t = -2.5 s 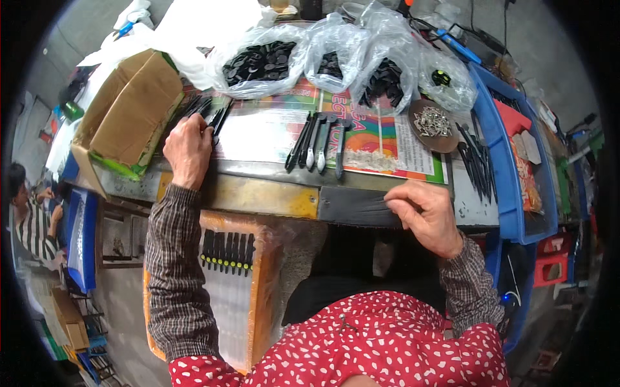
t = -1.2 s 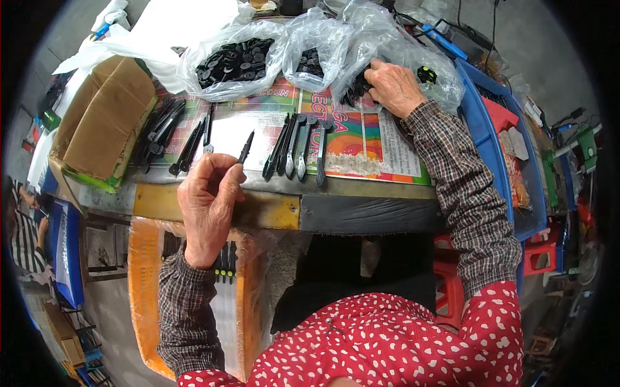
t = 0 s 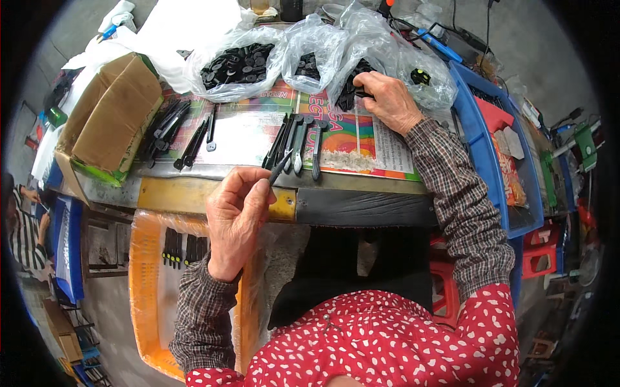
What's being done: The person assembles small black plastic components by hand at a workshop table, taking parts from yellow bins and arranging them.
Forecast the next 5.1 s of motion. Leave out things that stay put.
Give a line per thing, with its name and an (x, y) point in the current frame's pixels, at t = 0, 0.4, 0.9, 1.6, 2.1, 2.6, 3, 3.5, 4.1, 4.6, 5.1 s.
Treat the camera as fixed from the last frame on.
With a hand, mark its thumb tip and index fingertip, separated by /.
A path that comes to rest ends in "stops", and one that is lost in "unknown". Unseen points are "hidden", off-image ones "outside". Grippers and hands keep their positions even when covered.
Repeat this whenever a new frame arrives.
long black plastic clip arm: (274, 174) (303, 190) (355, 226) (358, 252) (363, 251) (363, 250) (364, 250) (362, 251) (359, 253) (360, 252) (355, 254)
small black plastic clip piece: (364, 91) (371, 151) (370, 230) (382, 239) (378, 244) (377, 244) (377, 245) (373, 246) stops
left hand: (265, 184)/(270, 177) (297, 201)/(298, 191) (356, 232)/(354, 221) (352, 255)/(357, 246) (350, 257)/(358, 247) (348, 257)/(358, 247) (349, 257)/(360, 248) (347, 256)/(357, 248) stops
right hand: (367, 97)/(362, 87) (371, 159)/(365, 145) (367, 238)/(366, 223) (386, 244)/(386, 232) (381, 248)/(378, 240) (378, 247)/(377, 241) (377, 250)/(376, 245) (377, 251)/(375, 247) (375, 253)/(372, 249) (372, 252)/(370, 246) (367, 253)/(366, 248)

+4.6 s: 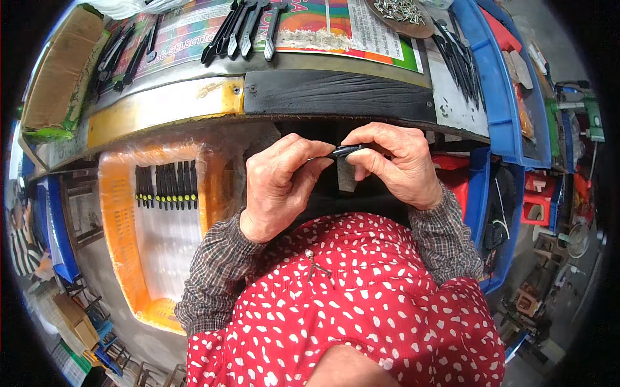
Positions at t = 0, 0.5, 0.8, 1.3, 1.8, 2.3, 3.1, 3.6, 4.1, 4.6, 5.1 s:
long black plastic clip arm: (334, 153) (327, 156) (326, 158) (236, 76) (269, 41) (257, 35) stops
long black plastic clip arm: (129, 67) (129, 67) (129, 67) (129, 67) (129, 67) (133, 58) (140, 45) (175, 60) (198, 65) (294, 68) (319, 104)
small black plastic clip piece: (352, 149) (349, 151) (349, 153) (274, 77) (264, 65) (255, 55) stops
small black plastic clip piece: hidden hidden hidden hidden hidden hidden hidden hidden outside (329, 72) (348, 114)
left hand: (322, 161)/(329, 149) (323, 163)/(327, 153) (322, 165)/(324, 152) (221, 87)/(233, 72) (251, 50)/(269, 30) (138, 47)/(141, 39) (135, 55)/(131, 51) (171, 67)/(170, 62) (194, 75)/(193, 63) (292, 75)/(292, 64) (326, 116)/(316, 95)
right hand: (352, 154)/(349, 146) (345, 156)/(344, 149) (340, 161)/(342, 151) (355, 115)/(352, 95) (356, 108)/(350, 103) (355, 107)/(350, 103) outside outside outside (348, 64)/(334, 50) (348, 124)/(342, 107)

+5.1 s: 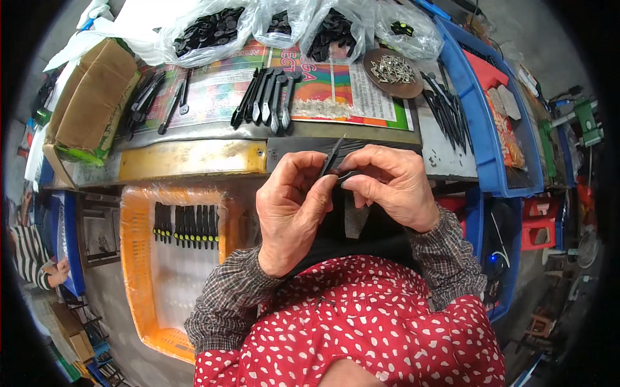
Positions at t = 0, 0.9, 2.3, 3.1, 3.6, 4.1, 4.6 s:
long black plastic clip arm: (326, 167) (331, 194) (336, 208) (340, 214) stops
small black plastic clip piece: (349, 175) (369, 189) (350, 204) (352, 211) stops
left hand: (332, 178)/(324, 160) (328, 204)/(327, 196) (328, 218)/(332, 207) (330, 223)/(332, 214) stops
right hand: (349, 183)/(344, 170) (373, 196)/(372, 180) (355, 208)/(351, 199) (359, 216)/(354, 208) (359, 215)/(354, 207) (354, 214)/(353, 207) (353, 216)/(351, 209)

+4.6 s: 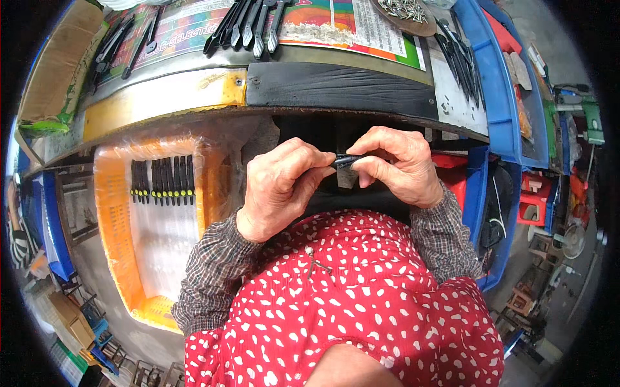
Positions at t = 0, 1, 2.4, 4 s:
long black plastic clip arm: (335, 162) (331, 163) outside hidden
long black plastic clip arm: (136, 53) (136, 53) (136, 53) (144, 41)
left hand: (323, 172)/(326, 161) (323, 172)/(325, 162) (231, 3)/(216, 5) (141, 52)/(137, 52)
right hand: (355, 163)/(353, 155) (344, 169)/(344, 156) (349, 112)/(344, 94) outside

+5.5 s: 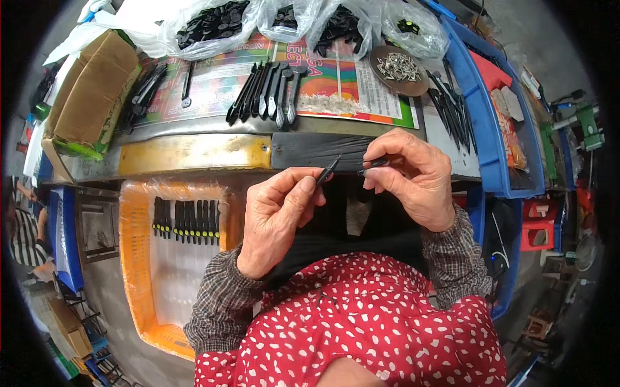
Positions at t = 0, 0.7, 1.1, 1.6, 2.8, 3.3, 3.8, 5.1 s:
long black plastic clip arm: (321, 178) (336, 202) (333, 206) (336, 206) (334, 207) (333, 205) (326, 199) hidden
long black plastic clip arm: (188, 84) (188, 84) (188, 84) (188, 84) (188, 84) (188, 84) (188, 84) (194, 66)
small black plastic clip piece: (374, 165) (375, 182) (366, 187) (359, 195) (356, 198) (351, 200) (356, 194) hidden
left hand: (311, 181)/(323, 175) (336, 209)/(333, 200) (333, 212)/(330, 203) (332, 213)/(334, 202) (333, 212)/(332, 204) (332, 212)/(328, 205) (323, 209)/(320, 198) (204, 68)/(193, 71)
right hand: (371, 173)/(368, 156) (374, 191)/(368, 175) (365, 196)/(359, 183) (360, 201)/(355, 191) (356, 204)/(352, 195) (347, 206)/(347, 197) (348, 202)/(350, 192) (364, 171)/(359, 165)

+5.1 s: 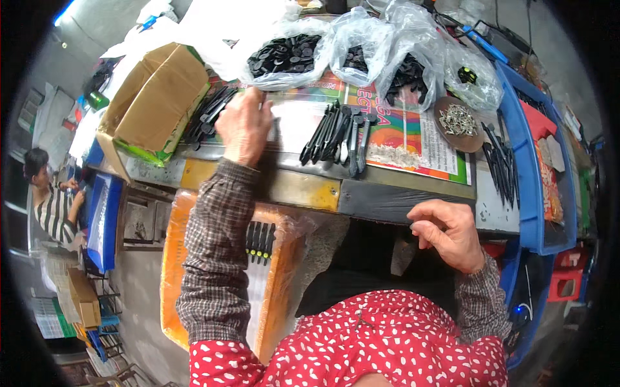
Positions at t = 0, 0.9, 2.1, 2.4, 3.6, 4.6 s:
long black plastic clip arm: (263, 100) (273, 124) (380, 217) (391, 237) (394, 252) (392, 250)
small black plastic clip piece: hidden hidden (424, 214) (428, 229) (405, 249) (403, 248)
left hand: (272, 102)/(260, 102) (269, 131)/(264, 130) (375, 225)/(376, 215) (383, 244)/(382, 236) (380, 256)/(389, 251) (382, 254)/(386, 248)
right hand: (415, 224)/(412, 218) (386, 98)/(397, 97) (424, 222)/(425, 208) (428, 236)/(429, 220) (408, 253)/(408, 243) (407, 250)/(405, 242)

